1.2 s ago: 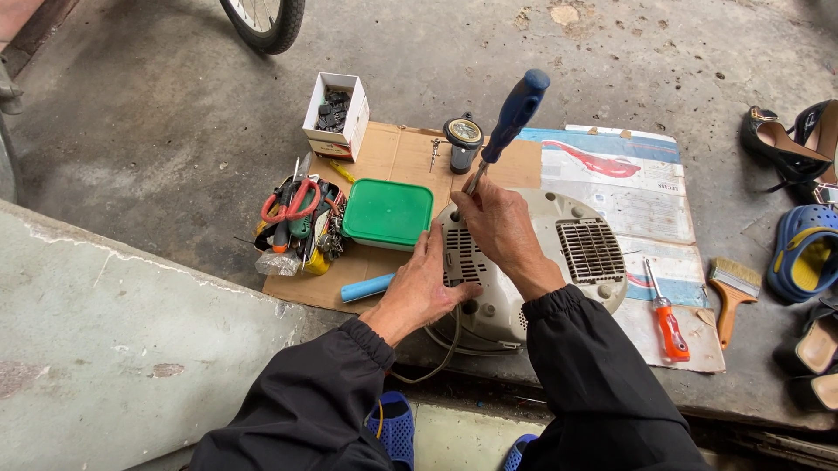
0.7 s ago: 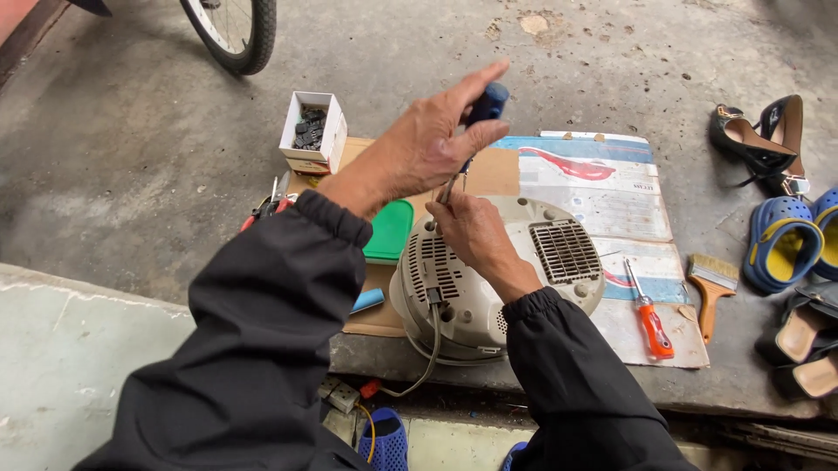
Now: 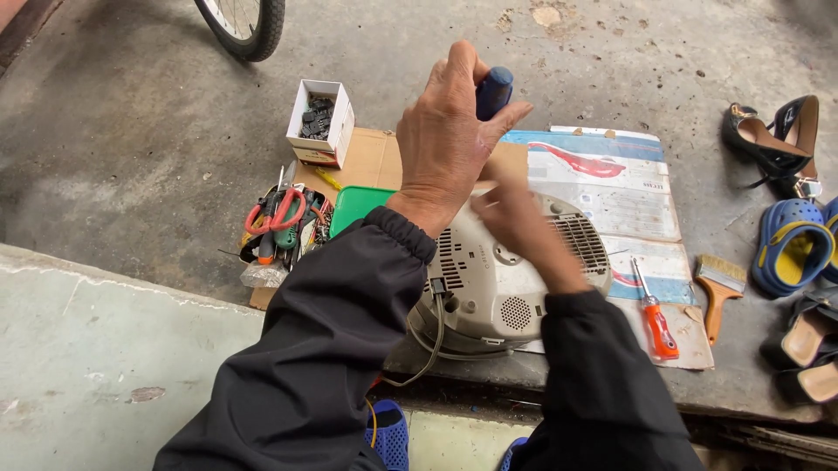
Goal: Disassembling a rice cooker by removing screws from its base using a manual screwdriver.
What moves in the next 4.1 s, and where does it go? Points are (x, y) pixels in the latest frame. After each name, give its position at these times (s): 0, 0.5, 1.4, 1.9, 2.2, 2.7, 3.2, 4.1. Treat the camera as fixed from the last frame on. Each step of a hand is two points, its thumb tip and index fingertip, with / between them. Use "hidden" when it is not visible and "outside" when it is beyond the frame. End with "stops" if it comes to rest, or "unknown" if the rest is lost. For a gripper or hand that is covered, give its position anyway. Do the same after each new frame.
long blue-handled screwdriver: (482, 115) (468, 114) (453, 127) (455, 144) (463, 147) (451, 145) (455, 145) (470, 143)
left hand: (524, 110)/(481, 81) (501, 124)/(460, 109) (485, 137)/(438, 125) (456, 180)/(455, 170) (463, 180)/(444, 183) (452, 177)/(448, 174) (463, 180)/(435, 185) (460, 178)/(457, 173)
right hand: (476, 200)/(475, 176) (460, 85)/(493, 89) (447, 106)/(466, 87) (474, 121)/(462, 105) (441, 78)/(485, 77) (473, 102)/(458, 104) (438, 68)/(466, 68) (477, 95)/(483, 88)

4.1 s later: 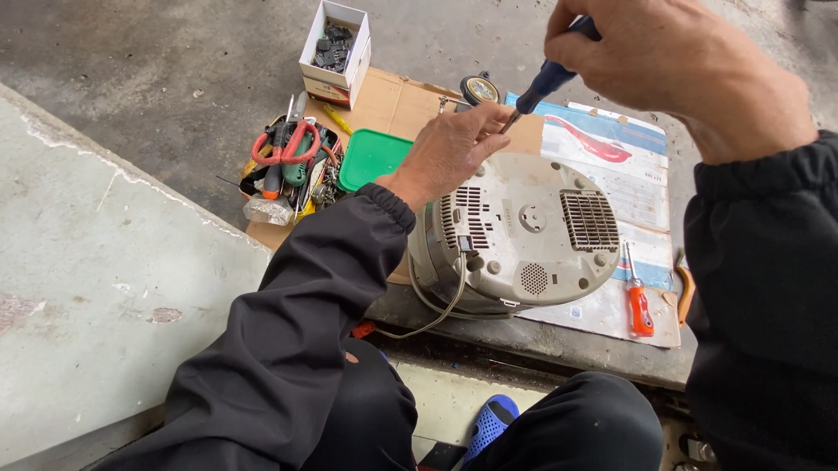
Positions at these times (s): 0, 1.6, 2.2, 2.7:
long blue-handled screwdriver: (529, 101) (519, 99) (519, 100) (572, 106)
left hand: (504, 138)/(502, 133) (510, 138)/(497, 124) (500, 143)/(488, 142) (493, 165)/(477, 156)
right hand: (557, 48)/(561, 41) (529, 27)/(557, 27) (544, 58)/(544, 24) (569, 92)/(572, 88)

